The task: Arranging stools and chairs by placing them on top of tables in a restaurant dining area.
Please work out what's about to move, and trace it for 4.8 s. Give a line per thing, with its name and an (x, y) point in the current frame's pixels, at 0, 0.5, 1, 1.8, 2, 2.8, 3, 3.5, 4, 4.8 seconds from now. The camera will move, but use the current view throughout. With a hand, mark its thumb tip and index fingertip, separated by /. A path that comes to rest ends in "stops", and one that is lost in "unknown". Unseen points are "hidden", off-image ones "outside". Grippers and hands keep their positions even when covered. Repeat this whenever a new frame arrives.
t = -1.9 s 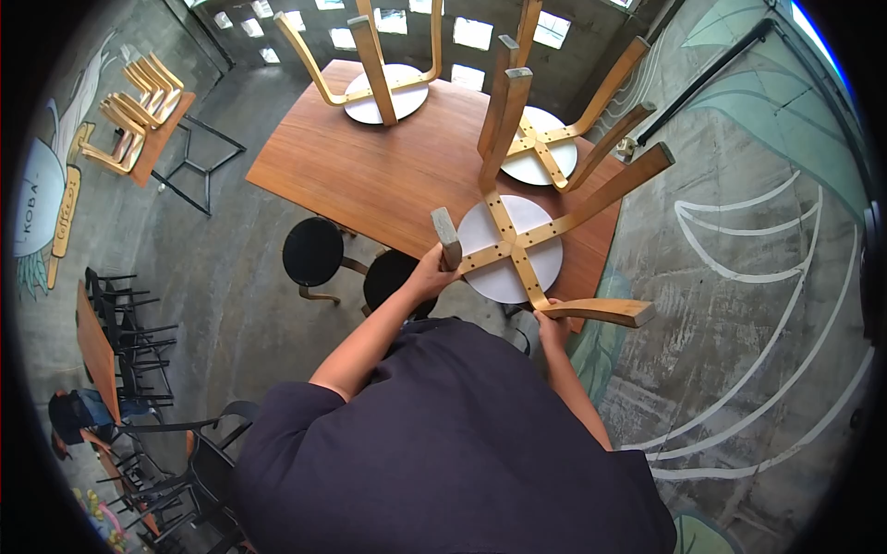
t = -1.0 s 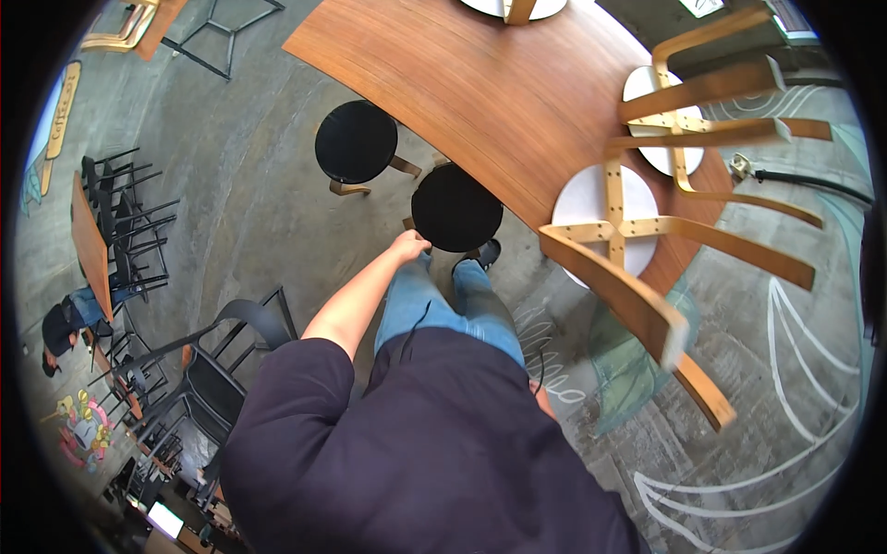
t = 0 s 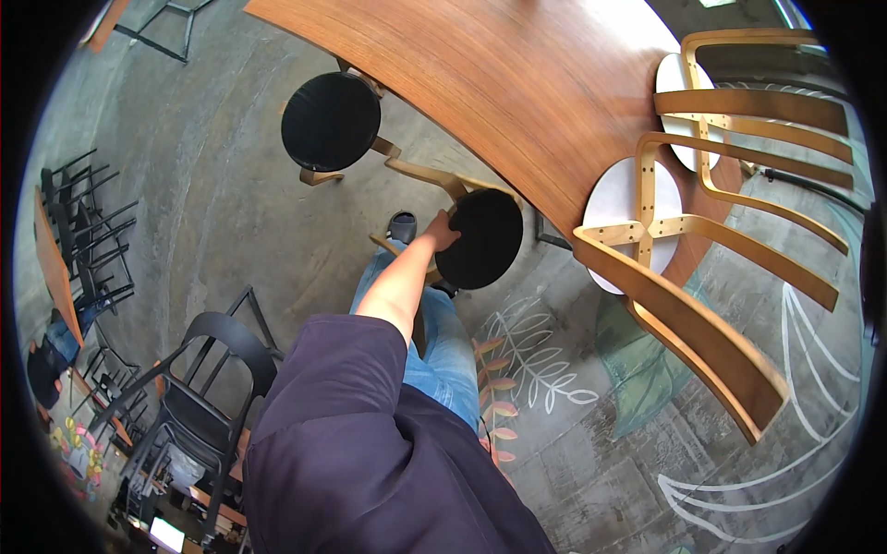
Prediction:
round stool with wooden legs: (474, 238) (456, 334) (403, 418) (465, 178) (503, 153) (541, 106) (542, 108) (538, 108) stops
left hand: (458, 233)/(446, 218) (440, 343)/(426, 325) (371, 458)/(354, 443) (324, 175)/(315, 125) (393, 140)/(391, 91) (427, 93)/(422, 61) (425, 89)/(420, 62) (419, 88)/(416, 63) (421, 88)/(416, 62) (292, 146)/(286, 140)
right hand: (480, 437)/(478, 438) (533, 360)/(529, 364) (417, 310)/(426, 305) (560, 251)/(578, 251) (569, 246)/(579, 260) (533, 242)/(558, 252) (592, 263)/(615, 273) (602, 265)/(614, 272) (610, 264)/(621, 270) (441, 357)/(440, 356)

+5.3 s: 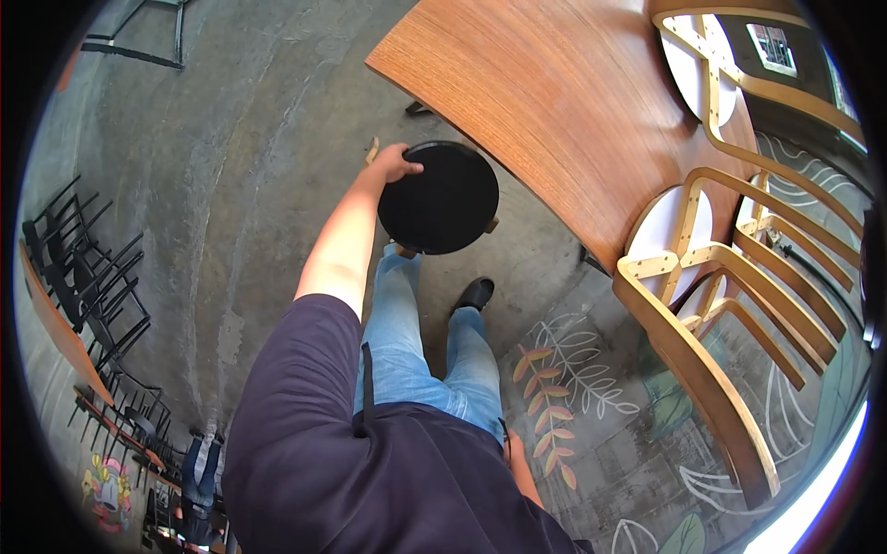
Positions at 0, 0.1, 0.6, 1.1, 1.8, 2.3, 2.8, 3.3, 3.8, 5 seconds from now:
round stool with wooden legs: (438, 197) (439, 214) (396, 289) (341, 407) (481, 400) (623, 198) (638, 144) (622, 171) (622, 171) hidden
left hand: (421, 169)/(410, 153) (420, 196)/(414, 180) (395, 315)/(394, 305) (332, 436)/(328, 422) (285, 413)/(245, 415) (485, 169)/(443, 136) (509, 69)/(497, 22) (345, 187)/(375, 157) (544, 458)/(544, 451) (521, 507)/(518, 504)
right hand: (502, 433)/(502, 431) (500, 433)/(499, 430) (503, 379)/(507, 378) (314, 302)/(335, 284) (558, 416)/(581, 410) (593, 303)/(614, 289) (628, 260)/(653, 258) (443, 373)/(449, 371) (430, 473)/(434, 469) (428, 546)/(424, 542)

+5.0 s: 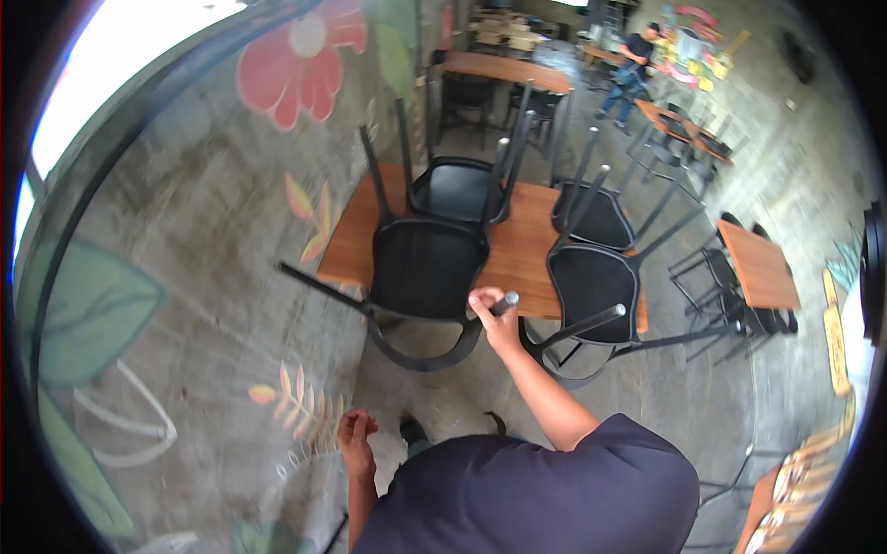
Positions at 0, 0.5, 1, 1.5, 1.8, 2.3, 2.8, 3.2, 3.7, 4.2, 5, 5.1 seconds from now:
black plastic armchair: (425, 269) (419, 294) (464, 389) (487, 429) (476, 474) (460, 460) (430, 413) (417, 369) (399, 365) stops
left hand: (361, 416)/(365, 414) (442, 389)/(437, 363) (502, 418)/(496, 426) (472, 465)/(466, 484) (394, 458)/(396, 478) (351, 428)/(356, 435) (356, 496)/(360, 494) (344, 513)/(348, 516) (349, 489)/(348, 490) (359, 438)/(354, 428) (381, 436)/(382, 435) (384, 433)/(388, 433)
right hand: (477, 300)/(482, 303) (471, 340)/(475, 365) (463, 454)/(480, 427) (585, 493)/(568, 496) (593, 514)/(575, 527) (527, 509)/(528, 525) (431, 427)/(433, 445) (381, 408)/(392, 424) (349, 416)/(361, 429) (452, 414)/(467, 414) (564, 349)/(589, 336) (577, 337)/(593, 320)

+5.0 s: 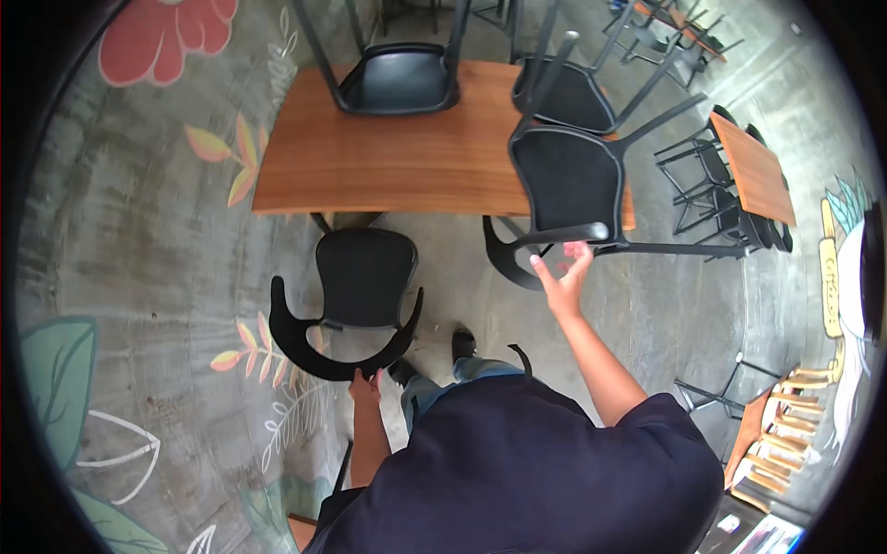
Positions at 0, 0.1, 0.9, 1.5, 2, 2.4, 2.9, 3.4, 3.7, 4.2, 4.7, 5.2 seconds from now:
black plastic armchair: (570, 184) (570, 184) (563, 237) (547, 321) (561, 351) (552, 325) (515, 301) (501, 285) (505, 278) (509, 274) stops
left hand: (354, 367)/(356, 364) (357, 363)/(362, 361) (411, 430)/(412, 428) (419, 404)/(438, 400) (518, 417)/(520, 409) (596, 393)/(579, 388) (463, 376)/(448, 369) (468, 358)/(459, 346) (471, 351)/(464, 340) (473, 351)/(469, 347) (332, 375)/(325, 373) (348, 369)/(332, 352)
right hand: (533, 260)/(565, 243) (547, 249)/(567, 227) (548, 292)/(547, 319) (711, 399)/(681, 414) (640, 408)/(634, 408) (590, 362)/(585, 358) (595, 345)/(591, 343) (572, 346)/(569, 336) (581, 342)/(578, 328) (585, 332)/(582, 332) (421, 363)/(432, 363) (417, 337)/(415, 331)

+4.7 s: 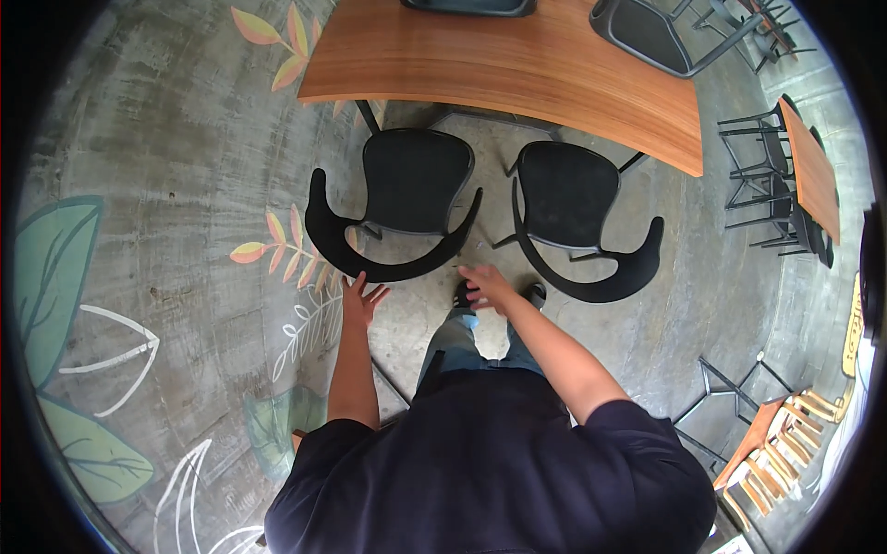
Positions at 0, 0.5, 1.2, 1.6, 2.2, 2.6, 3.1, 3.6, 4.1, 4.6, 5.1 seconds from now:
black plastic armchair: (413, 183) (419, 179) (425, 171) (456, 193) stops
left hand: (364, 276)/(357, 275) (383, 270)/(368, 252) (382, 255)/(379, 245) (472, 277)/(464, 286) (686, 315)/(683, 314) (731, 312)/(728, 313) (785, 294)/(782, 295) (797, 303)/(795, 303) (811, 301)/(809, 302) (831, 271)/(830, 270) (824, 247)/(822, 246)
right hand: (467, 270)/(477, 273) (464, 243)/(463, 238) (540, 352)/(540, 351) (609, 400)/(607, 392) (661, 395)/(661, 387) (709, 395)/(706, 389) (748, 381)/(745, 378) (760, 377)/(757, 374) (809, 346)/(806, 343) (820, 320)/(817, 318) (829, 276)/(827, 275)

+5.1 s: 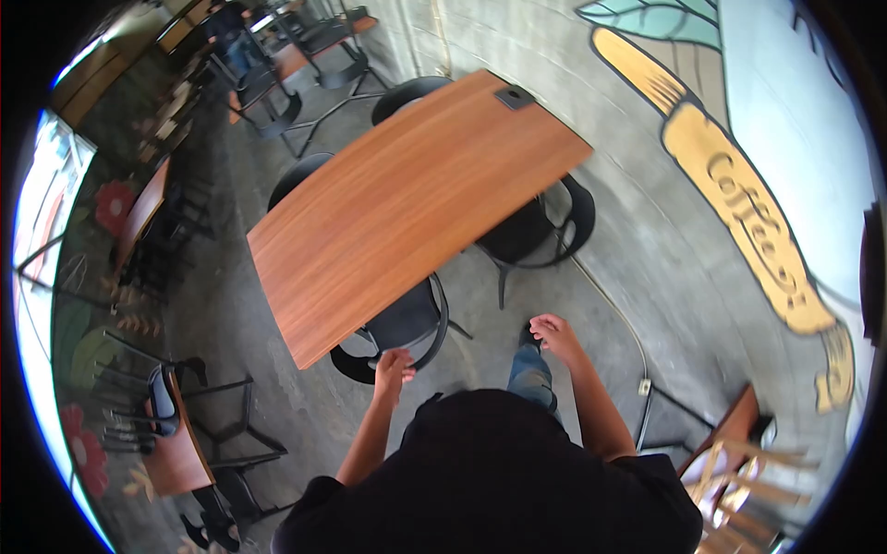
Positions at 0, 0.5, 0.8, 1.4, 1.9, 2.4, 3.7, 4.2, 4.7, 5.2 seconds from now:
black plastic armchair: (524, 230) (527, 237) (527, 238) (528, 259) (568, 308) (578, 368) (547, 359) (549, 219) (514, 177) (505, 166)
left hand: (405, 355)/(407, 351) (467, 412)/(469, 412) (495, 460)/(493, 462) (508, 460)/(508, 459) (520, 484)/(523, 482) (491, 459)/(507, 444) (646, 461)/(621, 437) (480, 349)/(473, 347) (487, 239)/(480, 240) (482, 233)/(475, 233)
right hand: (535, 324)/(533, 323) (516, 269)/(522, 270) (514, 271)/(525, 277) (526, 313)/(538, 316) (590, 336)/(600, 348) (661, 381)/(670, 391) (613, 385)/(630, 381) (615, 217)/(632, 219) (584, 170)/(588, 176) (578, 176)/(577, 176)

